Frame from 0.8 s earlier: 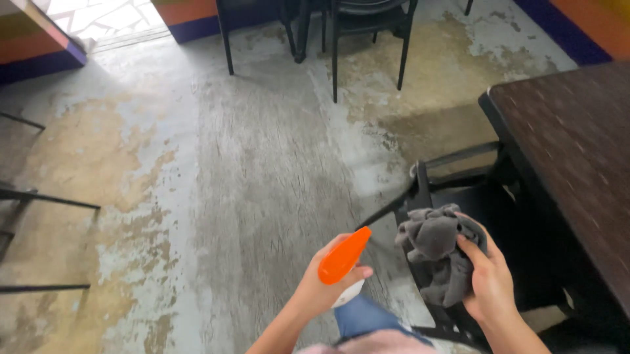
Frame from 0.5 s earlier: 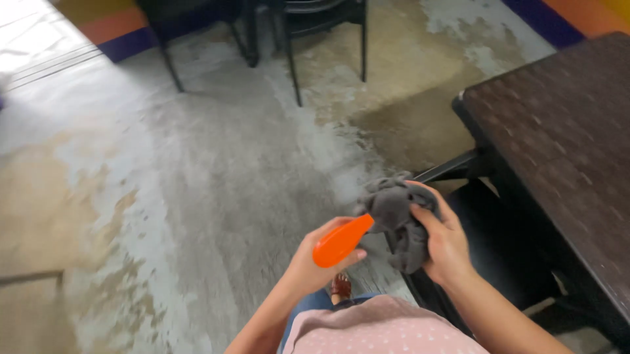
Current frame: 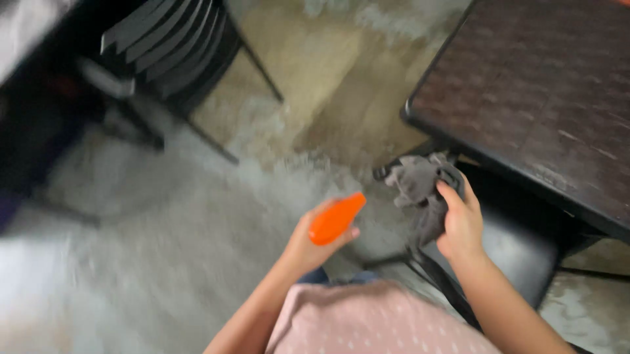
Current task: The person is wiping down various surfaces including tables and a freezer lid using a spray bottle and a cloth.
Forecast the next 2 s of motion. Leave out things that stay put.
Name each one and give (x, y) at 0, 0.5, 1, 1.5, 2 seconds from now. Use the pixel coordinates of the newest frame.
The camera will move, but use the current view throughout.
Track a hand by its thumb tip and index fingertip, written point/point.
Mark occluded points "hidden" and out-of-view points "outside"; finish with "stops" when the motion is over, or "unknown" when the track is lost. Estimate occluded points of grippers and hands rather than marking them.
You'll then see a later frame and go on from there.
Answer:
white spray bottle with orange top: (336, 219) (401, 122) (450, 62) (448, 49) (476, 3)
dark gray cloth: (421, 191) (571, 167) (457, 98) (513, 126) (625, 133)
left hand: (356, 232)/(351, 209) (409, 138)/(415, 122) (455, 75)/(458, 67) (465, 58)/(461, 57) (488, 15)/(487, 21)
right hand: (438, 187)/(438, 170) (581, 167)/(606, 155) (431, 107)/(442, 92) (474, 131)/(482, 121) (599, 117)/(608, 124)

